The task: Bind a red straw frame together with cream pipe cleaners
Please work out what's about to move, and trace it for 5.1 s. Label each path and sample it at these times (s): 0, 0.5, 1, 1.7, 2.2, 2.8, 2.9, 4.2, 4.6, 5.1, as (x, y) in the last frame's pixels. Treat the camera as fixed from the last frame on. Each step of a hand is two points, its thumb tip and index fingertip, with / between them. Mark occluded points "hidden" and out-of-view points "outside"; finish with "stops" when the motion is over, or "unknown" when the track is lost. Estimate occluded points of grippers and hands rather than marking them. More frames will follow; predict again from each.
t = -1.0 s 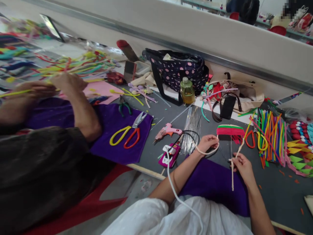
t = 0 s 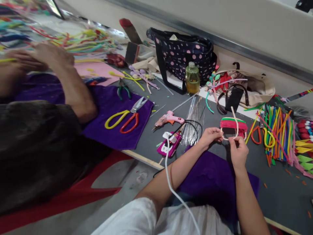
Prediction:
right hand: (231, 139)/(231, 141) (230, 139)/(231, 142) (226, 141)/(224, 137) (226, 139)/(224, 138) (225, 138)/(223, 137) (224, 139)/(224, 140) (225, 140)/(224, 140) (230, 136)/(231, 139) (231, 136)/(233, 145) (227, 139)/(225, 135)

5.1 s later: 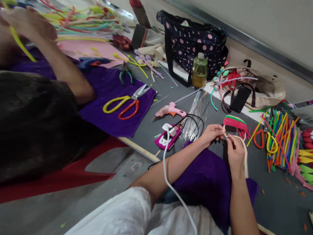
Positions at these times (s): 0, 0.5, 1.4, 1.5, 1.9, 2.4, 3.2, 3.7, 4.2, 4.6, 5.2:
right hand: (229, 139)/(227, 135) (227, 139)/(226, 136) (228, 140)/(225, 140) (226, 141)/(225, 140) (223, 141)/(224, 140) (230, 138)/(228, 139) (249, 144)/(246, 139) (240, 147)/(247, 129) (243, 140)/(242, 136) (227, 139)/(224, 137) (231, 138)/(228, 143)

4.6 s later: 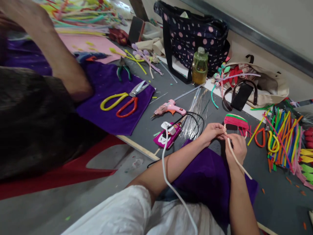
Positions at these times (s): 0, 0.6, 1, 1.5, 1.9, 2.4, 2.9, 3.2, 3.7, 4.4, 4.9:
right hand: (228, 139)/(225, 136) (232, 137)/(229, 142) (229, 138)/(228, 134) (229, 139)/(227, 136) (229, 140)/(226, 137) (229, 141)/(226, 140) (226, 140)/(226, 138) (229, 138)/(228, 138) (227, 141)/(225, 137) (226, 140)/(227, 136) (232, 136)/(234, 138)

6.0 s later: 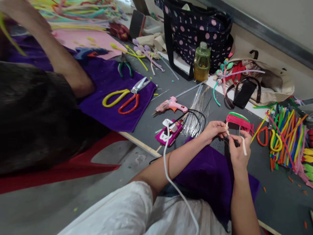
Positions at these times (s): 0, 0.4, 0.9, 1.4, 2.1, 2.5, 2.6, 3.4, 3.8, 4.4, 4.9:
right hand: (231, 138)/(237, 133) (232, 139)/(237, 131) (230, 142)/(238, 126) (229, 140)/(240, 127) (227, 140)/(236, 126) (235, 139)/(233, 137) (236, 139)/(236, 137) (245, 138)/(243, 136) (240, 135)/(250, 129) (226, 143)/(223, 137) (231, 140)/(228, 133)

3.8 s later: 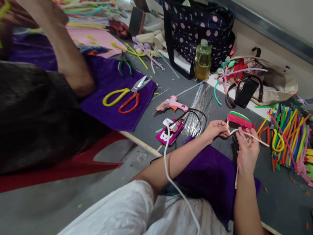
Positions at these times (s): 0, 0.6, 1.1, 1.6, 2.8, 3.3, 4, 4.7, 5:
red and green craft frame with cream pipe cleaners: (240, 121) (240, 121) (240, 121) (239, 120) (240, 121) (240, 121) (240, 122) (236, 117) (242, 114)
left hand: (231, 127)/(227, 128) (231, 127)/(228, 128) (231, 127)/(227, 128) (231, 127)/(227, 128) (233, 129)/(228, 130) (232, 128)/(228, 130) (231, 128)/(228, 128) (228, 123)/(226, 122) (228, 120)/(227, 120)
right hand: (241, 135)/(252, 129) (227, 142)/(224, 137) (232, 140)/(229, 133) (233, 140)/(230, 134) (232, 140)/(231, 140) (232, 141)/(230, 143) (231, 141)/(230, 141) (253, 138)/(249, 137) (245, 139)/(252, 129)

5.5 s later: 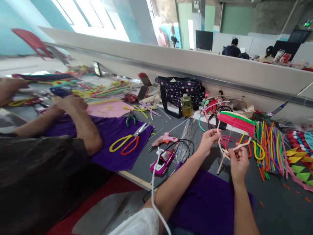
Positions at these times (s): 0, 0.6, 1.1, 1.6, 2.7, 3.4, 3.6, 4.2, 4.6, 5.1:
red and green craft frame with cream pipe cleaners: (236, 126) (240, 126) (235, 128) (231, 130) (220, 123) (228, 129) (227, 128) (226, 128) (225, 129) (224, 137)
left hand: (222, 134)/(221, 132) (225, 131)/(221, 128) (219, 123)/(219, 126) (216, 125)/(220, 126) (206, 127)/(209, 125) (216, 135)/(218, 134) (216, 135)/(218, 134) (215, 134)/(216, 134) (216, 136)/(216, 136) (226, 153)/(229, 147)
right hand: (231, 150)/(236, 145) (238, 149)/(238, 148) (237, 150)/(235, 151) (238, 150)/(236, 150) (211, 154)/(212, 150) (222, 148)/(221, 147) (222, 148)/(221, 147) (226, 147)/(224, 146) (230, 146)/(229, 147) (242, 146)/(240, 147)

